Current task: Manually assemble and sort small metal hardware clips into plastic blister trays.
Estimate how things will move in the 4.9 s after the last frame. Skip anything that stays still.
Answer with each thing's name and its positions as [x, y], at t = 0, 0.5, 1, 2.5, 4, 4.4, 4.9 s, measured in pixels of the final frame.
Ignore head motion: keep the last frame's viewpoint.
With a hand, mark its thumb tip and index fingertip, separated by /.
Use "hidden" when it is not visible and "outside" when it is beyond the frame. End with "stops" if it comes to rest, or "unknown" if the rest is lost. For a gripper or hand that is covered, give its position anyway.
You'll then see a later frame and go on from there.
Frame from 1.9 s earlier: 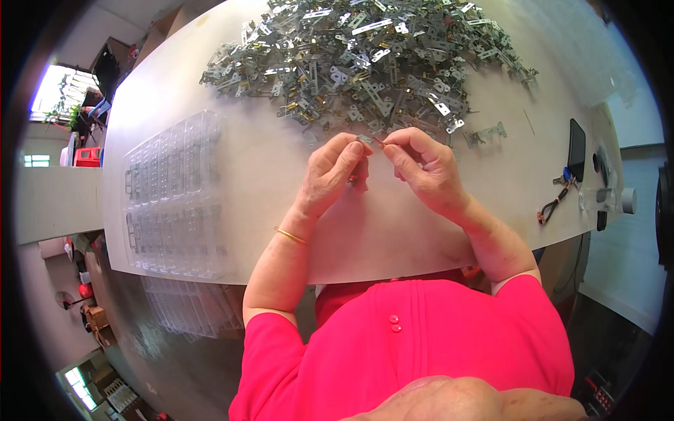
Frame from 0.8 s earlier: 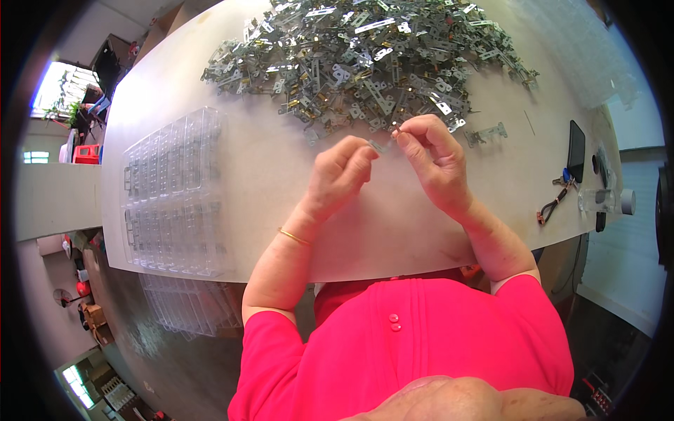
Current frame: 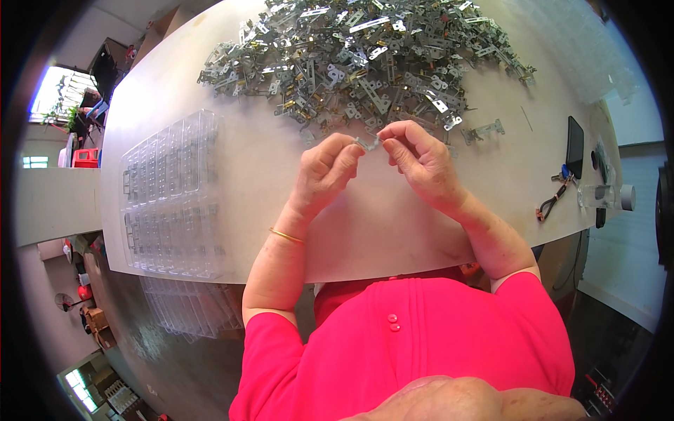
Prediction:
thin metal pin tool: [377, 137] [374, 144] [377, 139] [380, 138] [366, 168] [369, 159] [368, 157]
silver metal clip: [364, 144] [372, 162] [365, 160] [355, 147] [152, 165] [132, 226] [143, 222]
left hand: [354, 145]/[359, 152] [375, 170]/[371, 166] [371, 164]/[365, 155] [369, 163]/[364, 123] [160, 184]/[155, 184] [135, 231]/[131, 233] [144, 231]/[143, 233]
right hand: [388, 143]/[384, 136] [382, 153]/[375, 149] [384, 146]/[378, 142] [395, 143]/[392, 137] [374, 168]/[370, 166] [377, 163]/[374, 161] [378, 162]/[373, 159]

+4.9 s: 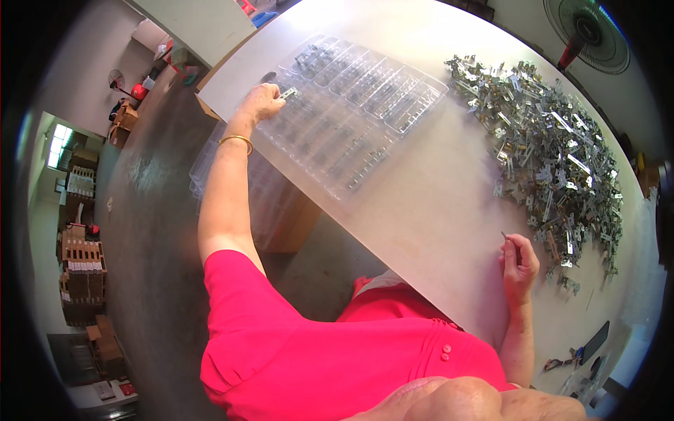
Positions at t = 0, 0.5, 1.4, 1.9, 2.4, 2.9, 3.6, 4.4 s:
thin metal pin tool: [504, 235] [503, 235] [500, 237] [493, 234] [489, 237] [489, 237] [539, 227] [587, 138]
silver metal clip: hidden hidden hidden hidden hidden [512, 157] [534, 185] [547, 131]
left hand: [280, 102]/[275, 101] [274, 104]/[272, 103] [281, 95]/[273, 91] [475, 168]/[473, 164] [508, 160]/[506, 155] [515, 155]/[514, 154] [532, 180]/[530, 184] [551, 126]/[550, 128]
right hand: [507, 243]/[506, 239] [506, 244]/[506, 239] [502, 245]/[503, 240] [497, 243]/[500, 237] [493, 247]/[495, 241] [492, 247]/[495, 242] [535, 235]/[535, 231] [592, 151]/[594, 144]

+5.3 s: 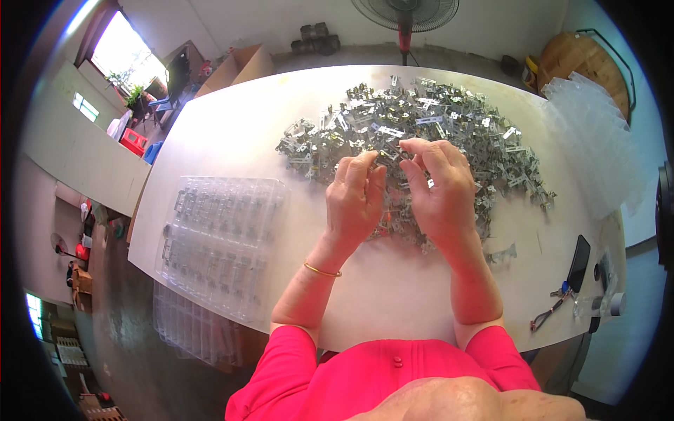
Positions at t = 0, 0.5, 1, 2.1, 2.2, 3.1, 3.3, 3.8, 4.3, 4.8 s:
thin metal pin tool: [400, 154] [402, 162] [408, 156] [403, 169] [406, 172] [397, 171] [407, 167] [405, 157] [379, 169] [382, 170]
silver metal clip: [381, 161] [393, 170] [358, 167] [390, 170] [392, 171] [389, 172] [381, 178] [371, 155] [367, 175] [368, 173]
left hand: [380, 170]/[375, 157] [387, 178]/[389, 167] [349, 157]/[358, 157] [375, 174]/[377, 165] [377, 174]/[378, 165] [378, 167]/[384, 175] [347, 154]/[384, 165] [356, 163]/[370, 134] [352, 157]/[372, 174] [356, 160]/[370, 176]
right hand: [408, 163]/[408, 147] [411, 172]/[411, 165] [416, 163]/[418, 152] [414, 170]/[402, 165] [417, 169]/[404, 167] [403, 181]/[408, 177] [413, 167]/[414, 166] [417, 148]/[408, 153] [391, 172]/[391, 173] [390, 174]/[394, 172]

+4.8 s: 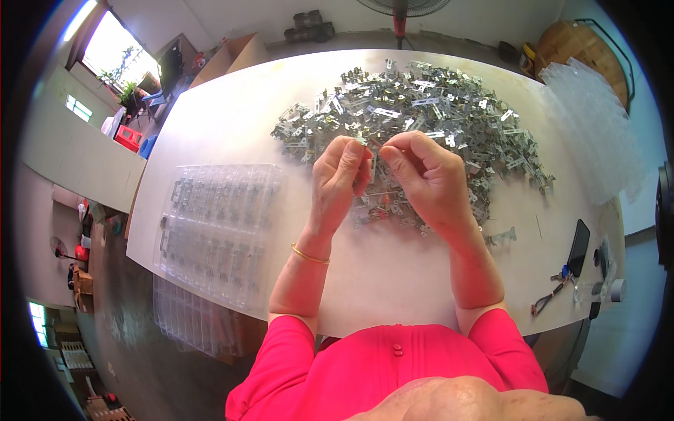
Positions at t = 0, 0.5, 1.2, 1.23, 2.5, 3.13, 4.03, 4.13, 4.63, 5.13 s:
thin metal pin tool: [379, 151] [383, 149] [391, 137] [389, 139] [402, 146] [390, 145] [385, 141] [389, 140] [395, 149] [388, 155]
silver metal clip: [365, 154] [373, 154] [358, 150] [359, 150] [383, 157] [379, 158] [376, 144] [379, 144] [386, 153] [377, 149]
left hand: [353, 140]/[368, 157] [369, 149]/[372, 164] [349, 138]/[363, 158] [347, 138]/[362, 157] [374, 154]/[377, 167] [387, 164]/[378, 163] [378, 156]/[374, 145] [380, 156]/[374, 145] [388, 160]/[380, 144] [379, 153]/[371, 143]
right hand: [388, 153]/[392, 152] [390, 152]/[395, 148] [402, 140]/[403, 138] [399, 141]/[401, 140] [401, 147]/[397, 144] [399, 144]/[396, 141] [396, 148]/[398, 147] [398, 147]/[401, 148] [399, 146]/[407, 150] [395, 153]/[404, 157]

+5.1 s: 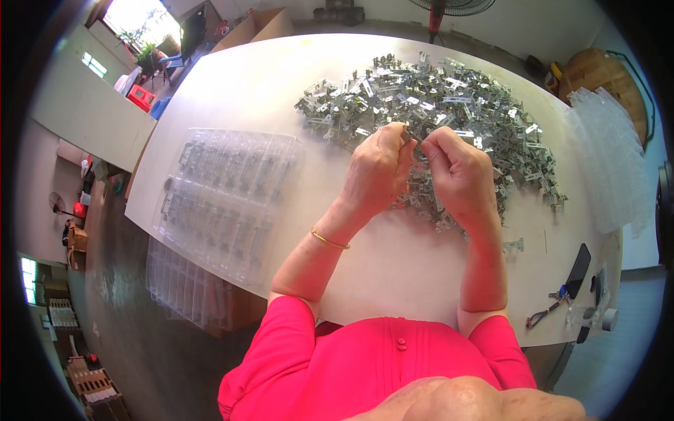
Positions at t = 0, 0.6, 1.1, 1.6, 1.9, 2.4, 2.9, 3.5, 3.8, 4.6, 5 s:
thin metal pin tool: [419, 145] [455, 124] [458, 112] [333, 271] [333, 267] [333, 269] [328, 270] [343, 297] [349, 301] [443, 219] [435, 224]
silver metal clip: [409, 137] [444, 156] [409, 142] [216, 132] [197, 157] [198, 152] hidden hidden hidden hidden hidden
left hand: [409, 142]/[403, 130] [436, 171]/[434, 162] [404, 150]/[396, 140] [215, 142]/[214, 142] [193, 160]/[190, 162] [203, 158]/[198, 160] [205, 147]/[199, 149] [376, 197]/[371, 188] [398, 184]/[395, 175] [418, 207]/[428, 209] [421, 215]/[422, 227]
right hand: [427, 144]/[435, 150] [461, 127]/[456, 124] [459, 123]/[456, 116] [345, 268]/[346, 267] [343, 268]/[345, 266] [343, 270]/[344, 267] [341, 273]/[342, 268] [354, 298]/[362, 293] [360, 302]/[367, 299] [445, 227]/[442, 226] [440, 231]/[437, 231]

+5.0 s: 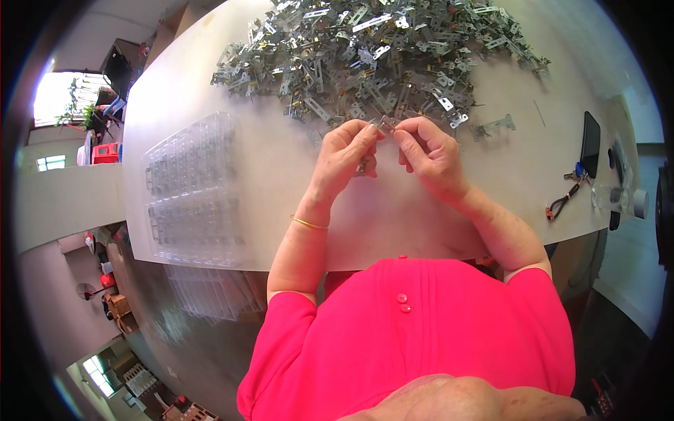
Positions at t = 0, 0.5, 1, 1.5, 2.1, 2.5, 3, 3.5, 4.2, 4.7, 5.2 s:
thin metal pin tool: [391, 129] [387, 131] [398, 141] [403, 131] [391, 138] [390, 143] [382, 153] [387, 149] [423, 112] [382, 160] [402, 146]
silver metal clip: [378, 135] [373, 130] [391, 140] [382, 135] [376, 137] [380, 143] [374, 156] [379, 169] [371, 157] [363, 171] [368, 145]
left hand: [372, 126]/[381, 138] [366, 130]/[369, 141] [389, 148]/[379, 150] [370, 130]/[377, 142] [362, 130]/[371, 144] [371, 140]/[375, 150] [367, 152]/[367, 163] [374, 168]/[370, 176] [367, 151]/[369, 165] [359, 144]/[373, 161] [364, 154]/[372, 123]
right hand: [399, 135]/[397, 137] [392, 140]/[393, 137] [403, 143]/[401, 140] [412, 130]/[412, 129] [398, 144]/[399, 141] [397, 144]/[395, 143] [393, 149]/[383, 154] [389, 160]/[394, 158] [420, 140]/[419, 143] [388, 171]/[389, 165] [405, 142]/[400, 143]

